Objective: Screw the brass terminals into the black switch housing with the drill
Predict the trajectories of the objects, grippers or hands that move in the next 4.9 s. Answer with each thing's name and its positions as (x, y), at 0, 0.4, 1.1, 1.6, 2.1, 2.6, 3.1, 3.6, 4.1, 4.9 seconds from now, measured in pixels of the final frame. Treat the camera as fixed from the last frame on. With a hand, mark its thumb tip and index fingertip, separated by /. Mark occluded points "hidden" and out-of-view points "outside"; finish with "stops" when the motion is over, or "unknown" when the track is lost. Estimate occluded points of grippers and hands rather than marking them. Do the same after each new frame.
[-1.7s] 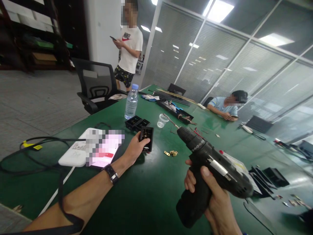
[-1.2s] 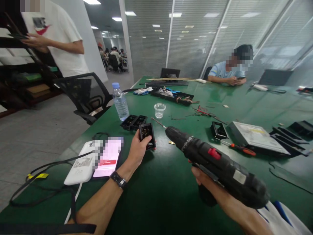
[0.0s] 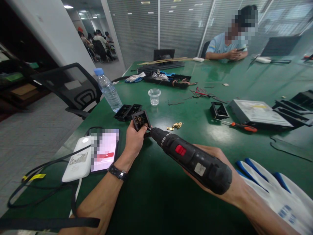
black cordless drill: (191, 160) (189, 160) (186, 161) (195, 154) (200, 147) (206, 149) (209, 139) (210, 138) (207, 145) (199, 152)
black switch housing with brass terminals: (141, 121) (142, 122) (144, 123) (137, 128) (138, 126) (136, 123) (145, 126) (155, 131) (144, 129) (137, 126)
left hand: (148, 125)/(145, 120) (150, 126)/(145, 120) (151, 127)/(146, 121) (162, 135)/(162, 133) (136, 131)/(133, 117) (129, 121)/(125, 113) (150, 125)/(147, 118) (162, 135)/(156, 130) (141, 119)/(148, 121) (124, 114)/(142, 117)
right hand: (188, 169)/(187, 166) (189, 170)/(188, 167) (191, 172)/(195, 170) (184, 164)/(180, 160) (188, 159)/(183, 149) (189, 160)/(187, 155) (191, 147)/(200, 161) (194, 145)/(191, 152) (192, 152)/(193, 165) (184, 166)/(195, 178)

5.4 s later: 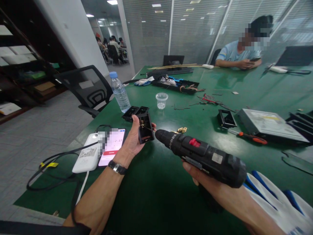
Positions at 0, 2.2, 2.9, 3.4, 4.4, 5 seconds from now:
black cordless drill: (202, 157) (201, 154) (202, 152) (197, 153) (193, 164) (188, 163)
black switch housing with brass terminals: (145, 128) (149, 132) (152, 126) stops
left hand: (134, 116)/(151, 121) (147, 120)/(151, 125) (153, 129)/(152, 121) stops
right hand: (187, 166)/(184, 164) (187, 165)/(188, 172) (188, 160)/(187, 170) (190, 163)/(193, 172) (189, 174)/(195, 179) (189, 179)/(184, 176)

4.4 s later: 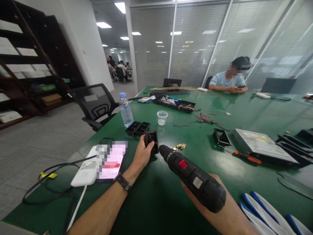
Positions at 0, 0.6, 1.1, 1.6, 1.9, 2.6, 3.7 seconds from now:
right hand: (188, 187)/(193, 193) (188, 195)/(184, 192) (184, 196)/(182, 188) (183, 191)/(176, 172) (184, 191)/(180, 177) (184, 193)/(181, 186) (185, 192)/(185, 185)

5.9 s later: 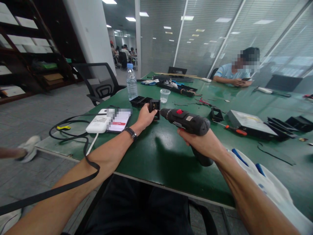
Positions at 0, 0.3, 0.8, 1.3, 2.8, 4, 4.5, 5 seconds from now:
black cordless drill: (188, 123) (188, 123) (187, 123) (186, 124) (186, 124) (177, 132) (171, 139) (170, 140)
right hand: (181, 131)/(179, 127) (181, 131)/(181, 132) (181, 132)/(183, 135) (180, 132)/(184, 134) (180, 132)/(179, 129) (181, 141)/(179, 136) (178, 145)/(176, 133) (180, 143)/(176, 137)

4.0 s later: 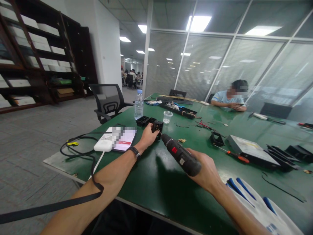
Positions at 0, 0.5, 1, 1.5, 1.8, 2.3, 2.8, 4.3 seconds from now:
black cordless drill: (181, 155) (176, 162) (174, 163) (173, 162) (174, 163) (173, 162) (174, 165) (174, 165)

